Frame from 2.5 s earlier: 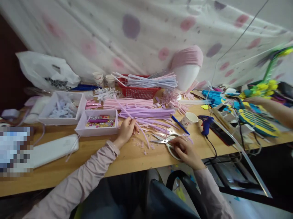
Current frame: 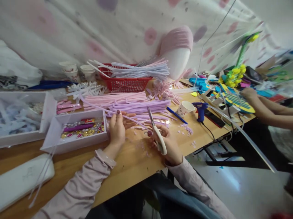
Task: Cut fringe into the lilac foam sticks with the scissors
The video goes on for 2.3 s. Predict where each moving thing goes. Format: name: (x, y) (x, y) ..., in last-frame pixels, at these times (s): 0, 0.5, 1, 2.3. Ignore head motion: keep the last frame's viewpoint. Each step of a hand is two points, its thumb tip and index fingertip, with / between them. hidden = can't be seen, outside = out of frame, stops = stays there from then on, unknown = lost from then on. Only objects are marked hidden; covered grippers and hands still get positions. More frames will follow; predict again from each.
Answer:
white-handled scissors: (156, 132) (162, 128) (183, 128) (179, 135)
lilac foam stick: (125, 117) (127, 116) (131, 115) (142, 116)
left hand: (122, 110)/(123, 115) (130, 111)/(128, 116) (145, 121)/(140, 123) (149, 122)/(142, 124)
right hand: (147, 135)/(152, 128) (148, 134)/(155, 127) (161, 140)/(162, 130) (164, 146)/(160, 138)

